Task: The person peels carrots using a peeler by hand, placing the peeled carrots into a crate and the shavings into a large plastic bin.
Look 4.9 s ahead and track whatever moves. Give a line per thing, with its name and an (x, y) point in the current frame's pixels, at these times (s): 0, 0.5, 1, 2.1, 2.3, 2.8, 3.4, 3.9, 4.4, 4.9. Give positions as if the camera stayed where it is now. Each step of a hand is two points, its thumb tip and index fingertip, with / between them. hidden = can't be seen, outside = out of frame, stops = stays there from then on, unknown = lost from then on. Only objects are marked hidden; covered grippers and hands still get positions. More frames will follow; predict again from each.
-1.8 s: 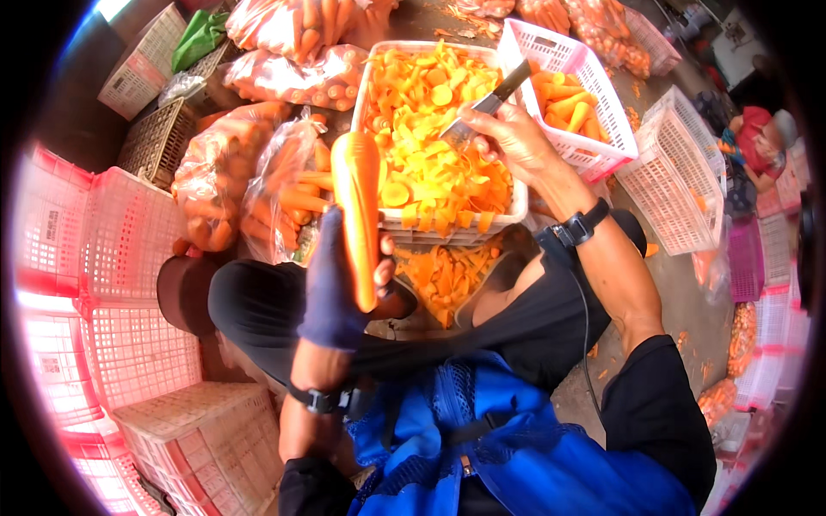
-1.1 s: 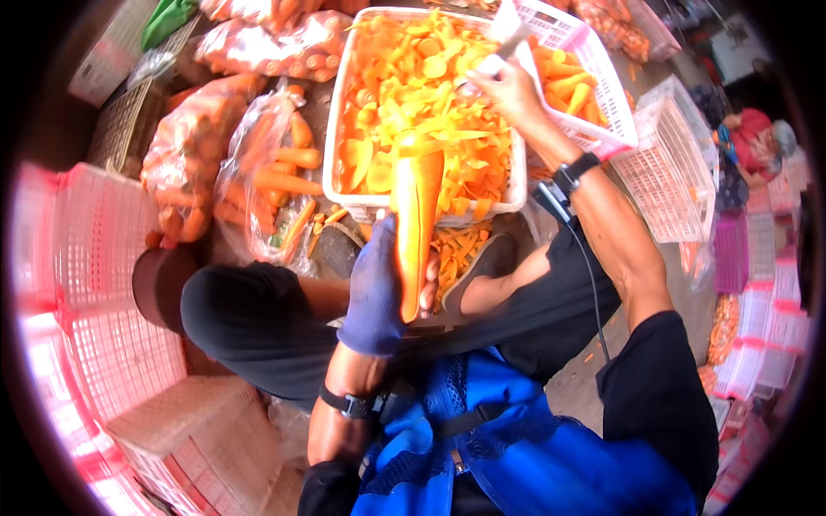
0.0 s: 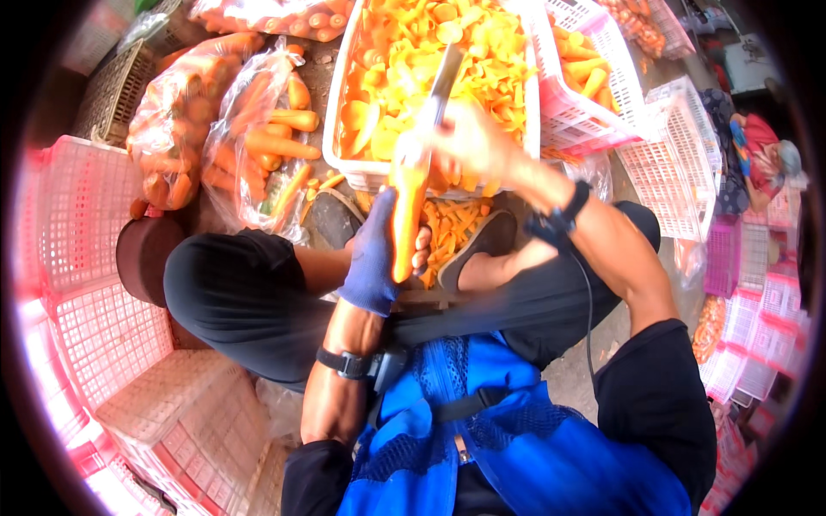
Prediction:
large thick carrot: (409, 204) (409, 215) (417, 206) (402, 202) (408, 198) (410, 209) (413, 216) (414, 224) (416, 218) (419, 211)
metal peeler with knife blade: (436, 106) (416, 160) (467, 82) (433, 129) (466, 73) (434, 110) (432, 125) (426, 161) (453, 123) (486, 70)
left hand: (390, 190)/(423, 217) (384, 188)/(426, 214) (391, 192)/(419, 204) (378, 186)/(416, 209) (382, 188)/(421, 214) (394, 192)/(428, 212) (395, 195)/(427, 218) (397, 196)/(430, 209) (403, 199)/(432, 212) (402, 201)/(433, 218)
right hand: (415, 133)/(416, 147) (402, 192)/(401, 194) (440, 110)/(438, 114) (415, 152)/(406, 153) (444, 86)/(441, 91) (416, 144)/(411, 152) (415, 158)/(414, 168) (411, 194)/(413, 194) (427, 159)/(421, 159) (462, 96)/(458, 97)

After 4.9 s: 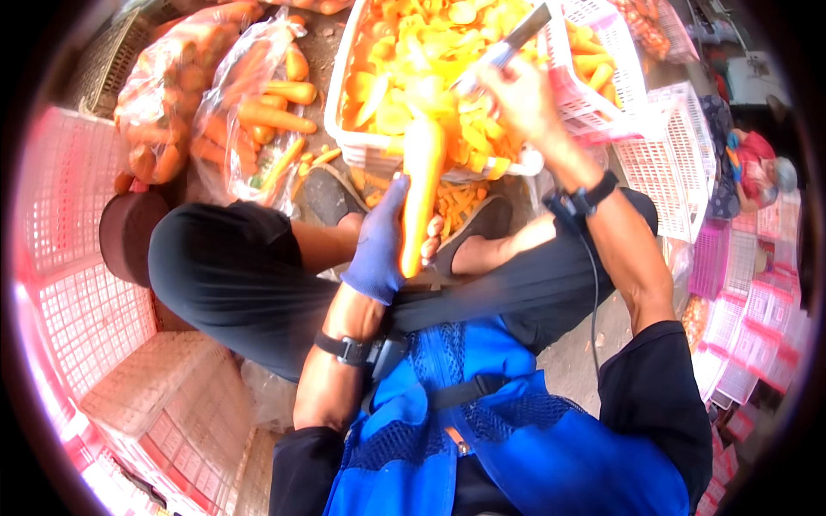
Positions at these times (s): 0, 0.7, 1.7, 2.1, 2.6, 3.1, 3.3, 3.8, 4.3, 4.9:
large thick carrot: (421, 191) (423, 169) (423, 162) (385, 156) (354, 166) (464, 109) (446, 110) (443, 77) (430, 82) (422, 80)
metal peeler with knife blade: (499, 53) (493, 57) (463, 70) (498, 34) (525, 19) (555, 24) (535, 42) (492, 42) (478, 56) (466, 59)
left hand: (404, 180)/(435, 199) (407, 211)/(410, 213) (428, 196)/(418, 208) (412, 202)/(396, 178) (365, 170)/(372, 136) (499, 81)/(482, 68) (468, 76)/(467, 70) (481, 62)/(463, 66) (461, 71)/(447, 67) (457, 75)/(441, 73)
right hand: (473, 76)/(468, 77) (471, 76)/(469, 79) (444, 92)/(434, 100) (477, 51)/(478, 49) (520, 34)/(497, 44) (559, 54)/(545, 42) (543, 67)/(542, 60) (502, 61)/(494, 59) (478, 66)/(461, 53) (473, 72)/(468, 75)

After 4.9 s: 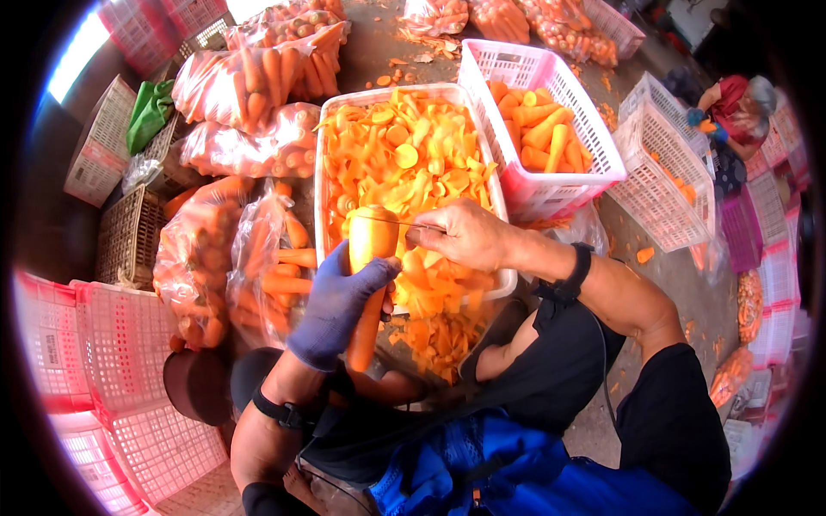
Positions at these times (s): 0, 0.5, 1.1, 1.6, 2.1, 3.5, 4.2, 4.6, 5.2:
large thick carrot: (370, 273) (374, 275) (390, 275) (397, 245) (449, 262) (419, 287) (431, 323) (419, 340) (419, 334)
metal peeler with knife blade: (408, 224) (412, 234) (419, 231) (417, 219) hidden (437, 161) (480, 181) (422, 223) (409, 207)
left hand: (393, 263)/(387, 255) (402, 267)/(393, 259) (421, 281)/(409, 263) (420, 264)/(388, 242) (456, 283)/(435, 242) (375, 300)/(436, 307) (397, 318)/(450, 303) (384, 332)/(437, 324) (390, 330)/(438, 331)
right hand: (415, 238)/(416, 236) (407, 245)/(402, 241) (402, 245)/(401, 245) (407, 236)/(403, 230) (415, 221)/(418, 231) (434, 189)/(420, 212) (450, 198)/(439, 212) (406, 263)/(410, 259) (398, 241)/(403, 245)

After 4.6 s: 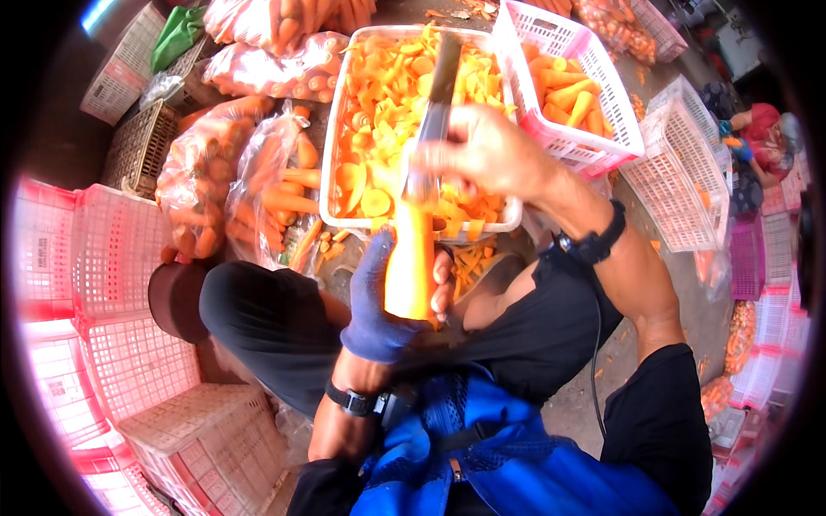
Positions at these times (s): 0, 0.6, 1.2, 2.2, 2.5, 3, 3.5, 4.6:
large thick carrot: (412, 245) (412, 245) (413, 251) (404, 264) (414, 262) (412, 256) (417, 250) (411, 237)
metal peeler with knife blade: (434, 123) (424, 113) (447, 88) (402, 162) (444, 98) (447, 99) (454, 87) (434, 110)
left hand: (377, 230)/(433, 231) (383, 236)/(433, 247) (389, 239)/(439, 244) (380, 244)/(427, 256) (388, 246)/(434, 257) (404, 249)/(430, 247) (437, 267)/(435, 255) (426, 267)/(394, 242)
right hand: (412, 157)/(416, 159) (407, 143)/(411, 152) (427, 104)/(434, 113) (389, 200)/(392, 205) (421, 120)/(426, 131) (430, 118)/(434, 129) (431, 108)/(436, 116) (419, 134)/(428, 139)

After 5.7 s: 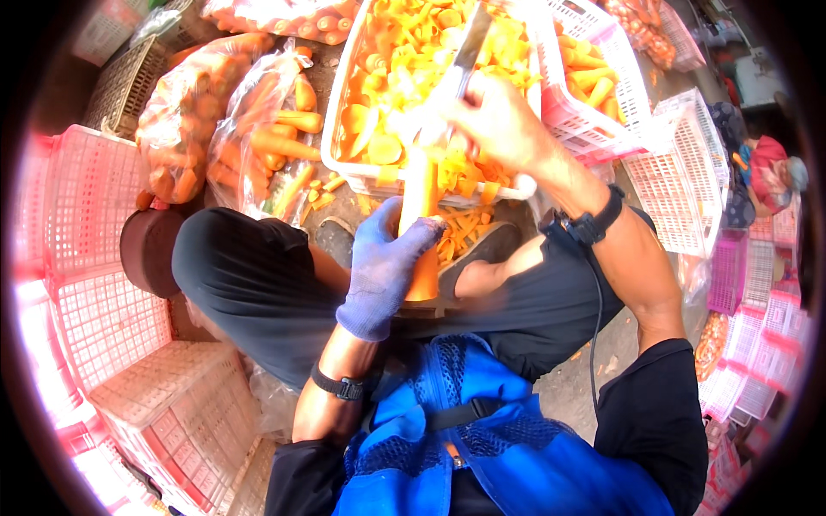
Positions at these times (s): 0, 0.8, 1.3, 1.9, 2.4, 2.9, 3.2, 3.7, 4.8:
large thick carrot: (419, 213) (412, 188) (412, 195) (405, 181) (398, 199) (428, 130) (477, 169) (613, 63) hidden
metal peeler with knife blade: (457, 77) (467, 74) (430, 138) (481, 60) (434, 135) (443, 94) (474, 111) (666, 64) (550, 38)
left hand: (438, 221)/(434, 204) (433, 217)/(407, 204) (434, 217)/(408, 200) (423, 216)/(402, 196) (417, 202)/(412, 195) (463, 169)/(448, 157) (493, 193)/(473, 153) (173, 110)/(178, 92) (287, 152)/(285, 142)
right hand: (438, 105)/(437, 111) (444, 95)/(439, 101) (413, 164)/(413, 175) (465, 81)/(463, 75) (446, 147)/(440, 133) (449, 107)/(451, 113) (468, 147)/(467, 152) (651, 57)/(638, 66) (549, 40)/(532, 54)

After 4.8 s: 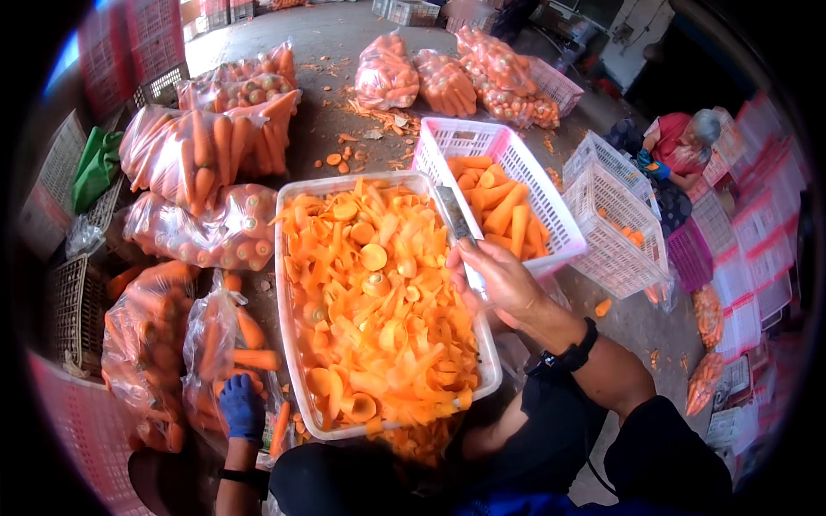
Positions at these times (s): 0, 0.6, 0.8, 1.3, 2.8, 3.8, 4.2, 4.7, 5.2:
metal peeler with knife blade: (465, 240) (438, 282) (422, 305) (446, 317) (392, 389) (408, 311) (404, 278) (379, 355) (382, 421)
long tapered carrot: (245, 382) (164, 430) outside (445, 456) (404, 463) (396, 457) (418, 473) (401, 468) (400, 475)
left hand: (255, 394)/(250, 385) (140, 431)/(129, 416) outside/(164, 483) (371, 491)/(356, 462) (370, 438)/(414, 436) (370, 444)/(400, 440) (385, 464)/(423, 459) (367, 450)/(407, 451) (367, 445)/(404, 448)
right hand: (464, 244)/(452, 267) (424, 289)/(426, 318) (421, 308)/(390, 341) (428, 344)/(414, 349) (388, 427)/(381, 420) (387, 339)/(389, 339) (380, 307)/(383, 308) (369, 393)/(372, 391) (376, 451)/(375, 446)

